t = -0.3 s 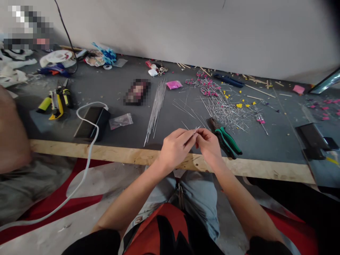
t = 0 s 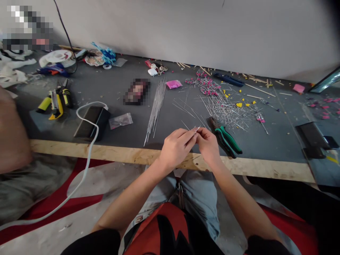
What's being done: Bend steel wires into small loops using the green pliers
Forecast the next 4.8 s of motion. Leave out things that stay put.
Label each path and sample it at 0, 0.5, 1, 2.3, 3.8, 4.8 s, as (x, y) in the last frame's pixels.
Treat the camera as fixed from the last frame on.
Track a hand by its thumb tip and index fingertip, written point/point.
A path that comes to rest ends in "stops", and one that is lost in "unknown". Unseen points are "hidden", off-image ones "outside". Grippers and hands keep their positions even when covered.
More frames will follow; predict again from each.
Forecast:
looped steel wire: (198, 130) (197, 131) (194, 133) (192, 140) (192, 123) (189, 122)
left hand: (194, 137)/(198, 131) (194, 136)/(199, 133) (193, 134)/(197, 134) (191, 141)/(191, 136) (187, 123)/(189, 119) (185, 122)/(187, 120)
right hand: (193, 133)/(191, 133) (195, 133)/(196, 132) (194, 139)/(193, 136) (195, 145)/(192, 142) (193, 127)/(186, 119) (190, 128)/(183, 120)

